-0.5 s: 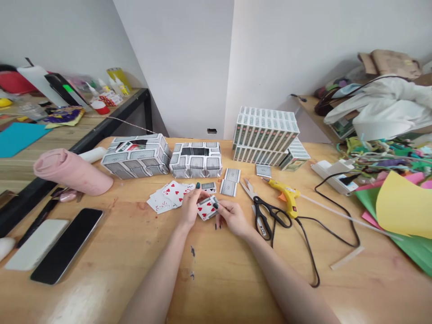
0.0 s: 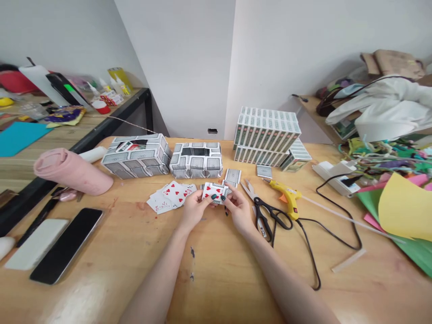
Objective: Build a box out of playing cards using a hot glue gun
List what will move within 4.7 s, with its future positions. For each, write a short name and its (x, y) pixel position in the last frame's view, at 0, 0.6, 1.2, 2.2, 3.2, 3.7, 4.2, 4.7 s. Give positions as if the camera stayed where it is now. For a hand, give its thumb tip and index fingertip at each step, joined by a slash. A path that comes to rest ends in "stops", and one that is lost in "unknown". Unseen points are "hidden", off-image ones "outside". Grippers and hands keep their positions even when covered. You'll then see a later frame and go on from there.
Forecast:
folded red hearts playing card piece: (215, 193) (218, 208) (214, 202) (211, 204) (211, 208) (213, 211) (215, 215) (212, 217)
left hand: (215, 196)/(215, 194) (216, 197)/(219, 195) (209, 196)/(210, 197) (204, 199)/(209, 196) (204, 200)/(208, 199) (210, 196)/(210, 199) (215, 200)/(215, 202) (212, 201)/(215, 195)
right hand: (223, 198)/(222, 189) (221, 199)/(222, 202) (220, 198)/(223, 201) (218, 202)/(214, 196) (218, 202)/(219, 202) (220, 205)/(221, 201) (217, 204)/(208, 218) (216, 206)/(207, 216)

